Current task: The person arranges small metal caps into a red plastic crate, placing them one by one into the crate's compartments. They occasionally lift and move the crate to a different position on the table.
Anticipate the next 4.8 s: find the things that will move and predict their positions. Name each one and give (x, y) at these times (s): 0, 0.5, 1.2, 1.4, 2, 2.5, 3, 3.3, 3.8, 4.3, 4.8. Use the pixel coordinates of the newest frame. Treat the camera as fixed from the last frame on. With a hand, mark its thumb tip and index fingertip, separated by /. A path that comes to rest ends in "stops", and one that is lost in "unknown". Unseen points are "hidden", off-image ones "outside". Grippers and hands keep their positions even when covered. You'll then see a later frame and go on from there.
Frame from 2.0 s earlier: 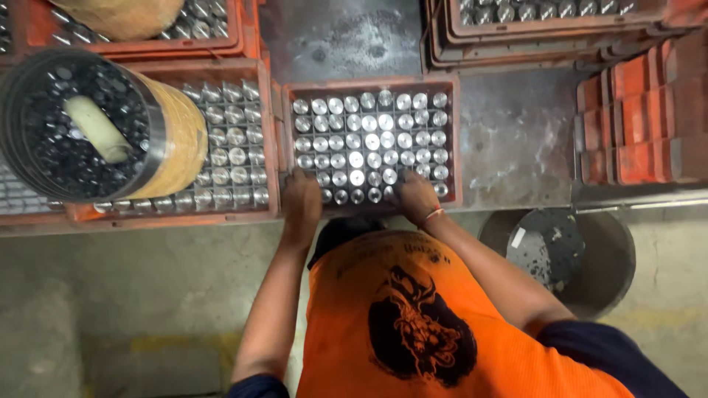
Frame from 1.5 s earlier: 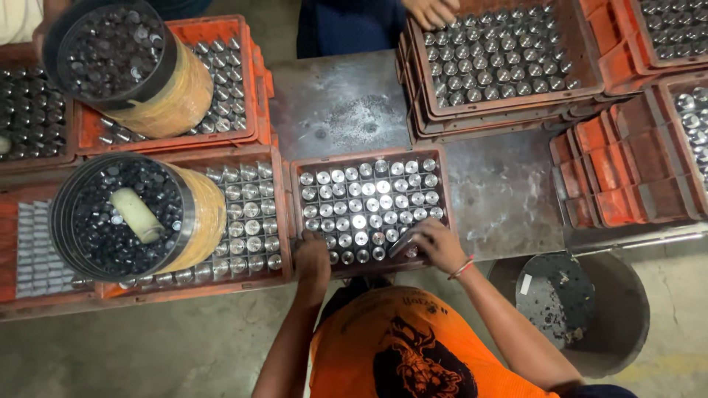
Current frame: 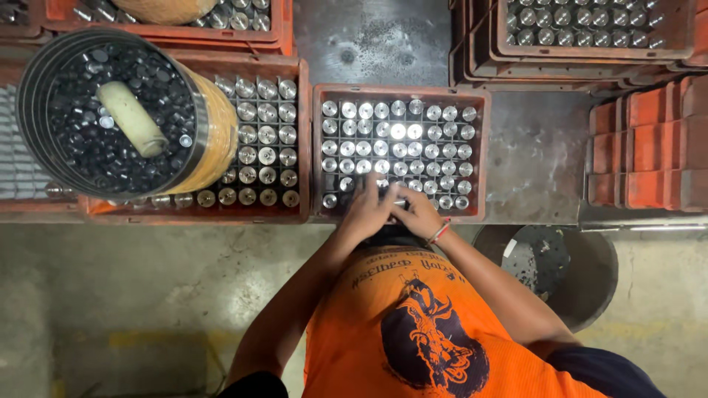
left hand: (396, 184)/(381, 173) (335, 156)/(330, 152) (342, 158)/(341, 156) (343, 158)/(340, 156) (352, 140)/(364, 150) (341, 168)/(339, 163) (339, 168)/(336, 163) (343, 180)/(341, 177) (334, 207)/(328, 199) stops
right hand: (386, 207)/(383, 198) (334, 191)/(340, 176) (354, 167)/(359, 158) (351, 166)/(354, 159) (380, 162)/(377, 162) (357, 178)/(352, 162) (366, 208)/(367, 187) (363, 217)/(373, 211) (385, 198)/(384, 196) (369, 212)/(371, 196) (374, 207)/(381, 198)

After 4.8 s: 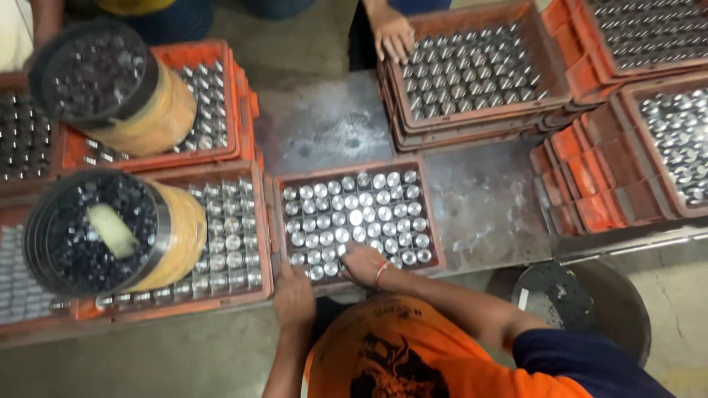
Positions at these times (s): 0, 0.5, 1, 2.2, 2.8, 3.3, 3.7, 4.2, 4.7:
shiny metal cylinder: hidden hidden hidden hidden hidden hidden hidden (413, 250) (475, 234)
left hand: (300, 278)/(296, 274) (303, 253)/(323, 257) (299, 275)/(300, 271) (305, 273)/(306, 271) (327, 265)/(304, 253) (313, 271)/(311, 268) (326, 268)/(317, 255) (366, 269)/(353, 263) (357, 268)/(356, 267)
right hand: (342, 274)/(348, 264) (348, 273)/(352, 270) (352, 258)/(353, 255) (387, 263)/(393, 249) (409, 245)/(412, 241) (405, 266)/(407, 253) (404, 266)/(407, 255) (425, 240)/(421, 236) (471, 229)/(484, 228)

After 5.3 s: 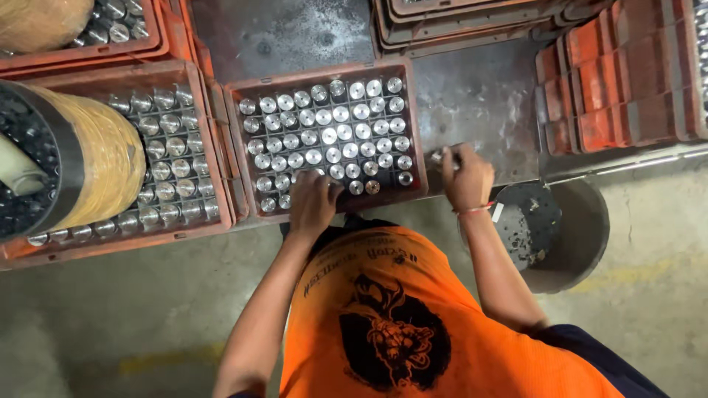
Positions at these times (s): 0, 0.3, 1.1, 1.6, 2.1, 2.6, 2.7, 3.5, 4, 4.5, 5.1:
shiny metal cylinder: (441, 158) (378, 185) hidden hidden hidden hidden hidden hidden hidden hidden hidden
shiny metal cylinder: (405, 178) (405, 178) (405, 178) (438, 158) (407, 172) hidden hidden hidden hidden hidden hidden
left hand: (338, 187)/(330, 186) (324, 169)/(324, 168) (338, 190)/(330, 181) (311, 200)/(306, 191) (252, 175)/(238, 159) outside outside outside outside outside outside
right hand: (443, 151)/(449, 154) (378, 181)/(387, 176) (403, 181)/(408, 163) (439, 163)/(434, 155) (404, 176)/(407, 165) (425, 132)/(435, 139) (430, 133)/(439, 139) (420, 137)/(435, 136) (422, 136)/(436, 136) (422, 135)/(434, 136) (420, 134)/(433, 130)

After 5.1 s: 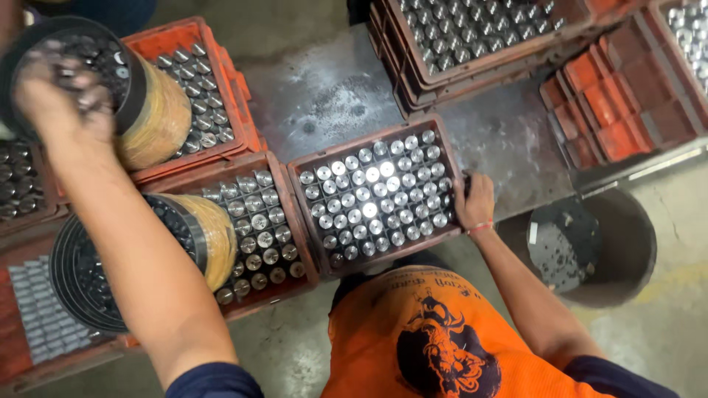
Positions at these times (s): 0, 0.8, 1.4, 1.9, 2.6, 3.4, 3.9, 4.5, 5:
handful of small black caps: (77, 83) (385, 236) (343, 267) (346, 258) (362, 249) (351, 267) (358, 267) (368, 232) (420, 261)
left hand: (29, 36)/(48, 33) (374, 233)/(375, 220) (345, 255)/(356, 265) (350, 239)/(358, 257) (376, 248)/(375, 254) (359, 256)/(360, 271) (366, 255)/(366, 266) (198, 186)/(224, 200) (73, 39)/(59, 52)
right hand: (455, 179)/(466, 173) (383, 232)/(379, 227) (307, 172)/(298, 169) (314, 187)/(313, 182) (366, 250)/(363, 242) (321, 201)/(311, 190) (326, 197)/(315, 184) (369, 220)/(366, 231) (426, 246)/(414, 251)

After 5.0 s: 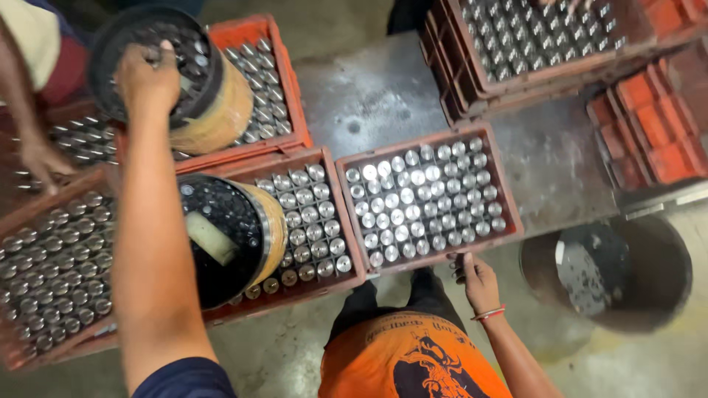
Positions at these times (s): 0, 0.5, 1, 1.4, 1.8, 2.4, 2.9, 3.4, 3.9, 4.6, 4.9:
red plastic crate of capped metal cylinders: (55, 271) (55, 271) (82, 255) (117, 246) (122, 259) (104, 292) (121, 306) (132, 336) (215, 391) (388, 384) (499, 337)
handful of small black caps: (459, 269) (432, 278) (300, 363) hidden hidden hidden hidden hidden hidden hidden hidden
right hand: (466, 254)/(452, 258) (432, 272)/(429, 273) (290, 369)/(298, 360) (168, 302)/(177, 298) (179, 305)/(179, 312) (152, 276)/(189, 280) (175, 297)/(202, 309) (155, 324)/(188, 327) (267, 388)/(289, 382) outside outside/(577, 397)

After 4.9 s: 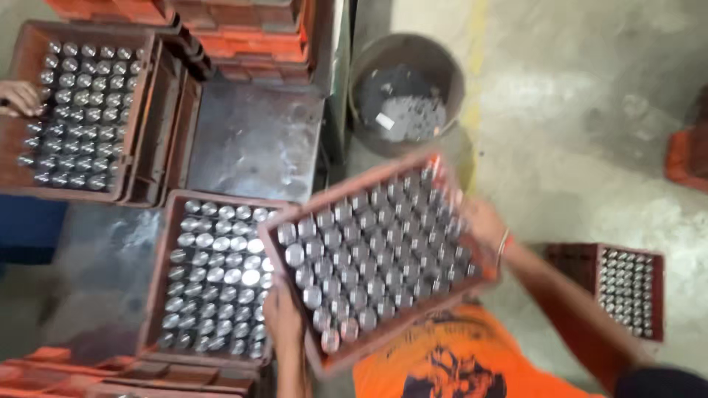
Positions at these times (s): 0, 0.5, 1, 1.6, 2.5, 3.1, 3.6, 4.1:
red plastic crate of capped metal cylinders: (378, 260) (266, 47) outside outside outside outside outside outside
left hand: (280, 277)/(292, 286) (198, 139)/(221, 138) (152, 33)/(186, 52) outside outside (232, 90)/(231, 95) outside outside
right hand: (459, 197)/(457, 210) outside outside outside outside outside outside outside

